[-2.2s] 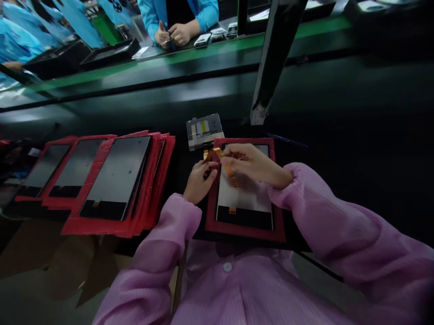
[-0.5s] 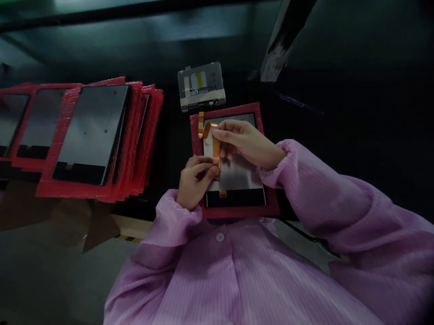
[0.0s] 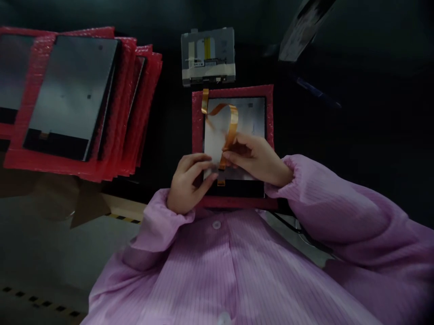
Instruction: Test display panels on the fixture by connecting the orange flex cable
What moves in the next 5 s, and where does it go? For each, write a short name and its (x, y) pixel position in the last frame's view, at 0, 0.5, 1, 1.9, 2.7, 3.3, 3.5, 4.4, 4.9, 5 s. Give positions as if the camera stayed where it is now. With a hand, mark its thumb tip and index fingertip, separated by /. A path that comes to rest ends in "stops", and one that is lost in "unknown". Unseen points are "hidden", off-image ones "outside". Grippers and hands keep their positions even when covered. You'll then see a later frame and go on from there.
orange flex cable: (231, 109) (223, 121) (214, 130) (212, 133) stops
left hand: (216, 174)/(217, 167) (219, 191)/(221, 183) (217, 194)/(214, 189) (217, 195)/(217, 190) (215, 195)/(216, 190) (216, 194)/(219, 191) (215, 193)/(220, 191) stops
right hand: (224, 155)/(226, 154) (223, 164)/(226, 163) (223, 173)/(227, 172) (224, 175)/(225, 177) (222, 177)/(219, 179) (223, 179)/(217, 182) stops

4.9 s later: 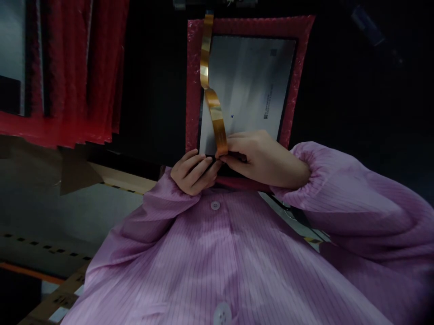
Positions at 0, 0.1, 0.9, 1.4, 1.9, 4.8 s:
left hand: (215, 174)/(221, 167) (214, 174)/(221, 166) (210, 175)/(217, 166) (162, 1)/outside outside unknown
right hand: (224, 156)/(218, 161) (225, 155)/(219, 162) (257, 113)/(239, 104) (257, 112)/(239, 108) (256, 116)/(238, 114) unknown

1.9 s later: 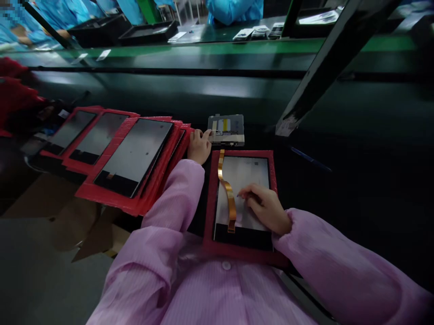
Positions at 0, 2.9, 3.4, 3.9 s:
tablet display panel: (243, 199) (178, 204) (209, 185) (188, 207)
left hand: (206, 141)/(210, 131) (153, 252)/(176, 217) (214, 199)/(214, 164) (199, 196)/(201, 167)

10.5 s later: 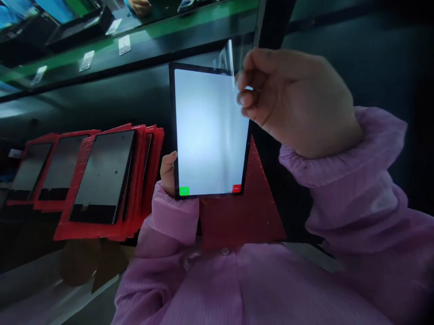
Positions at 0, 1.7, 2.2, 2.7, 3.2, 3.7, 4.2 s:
tablet display panel: (211, 132) (193, 127) (196, 125) (157, 155) (173, 177) (233, 182) (234, 183)
clear protective film: (231, 68) hidden (237, 136) hidden hidden hidden hidden
left hand: (176, 151)/(187, 140) (147, 141)/(178, 124) (152, 142)/(181, 128) (121, 169)/(131, 155) (156, 180)/(164, 170) (241, 184)/(226, 158) (175, 148)/(177, 138)

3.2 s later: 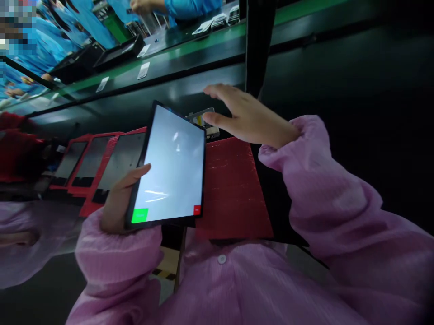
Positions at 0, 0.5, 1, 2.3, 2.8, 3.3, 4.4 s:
tablet display panel: (171, 168) (220, 176) (223, 179) (224, 180) (260, 180) (222, 181) (222, 180)
left hand: (156, 169)/(165, 162) (223, 177)/(217, 156) (178, 147)/(181, 139) (183, 139)/(187, 130) (189, 140)/(189, 133) (190, 140)/(190, 131) (186, 140)/(189, 130)
right hand: (205, 116)/(199, 95) (204, 112)/(206, 105) (206, 126)/(208, 117) (214, 126)/(219, 98) (261, 124)/(257, 106) (212, 126)/(209, 120) (208, 127)/(217, 115)

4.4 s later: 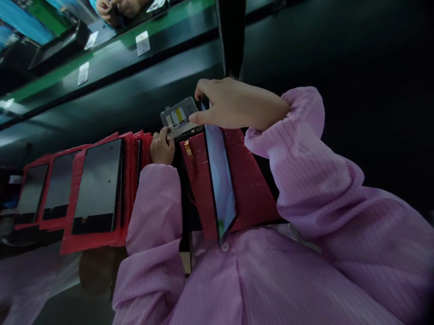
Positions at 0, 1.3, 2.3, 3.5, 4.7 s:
left hand: (169, 138)/(170, 128) (169, 138)/(168, 127) (170, 138)/(169, 127) (165, 138)/(156, 124) (190, 176)/(184, 149)
right hand: (191, 119)/(198, 103) (195, 118)/(197, 101) (194, 117)/(197, 100) (183, 71)/(219, 107) (226, 144)/(215, 136)

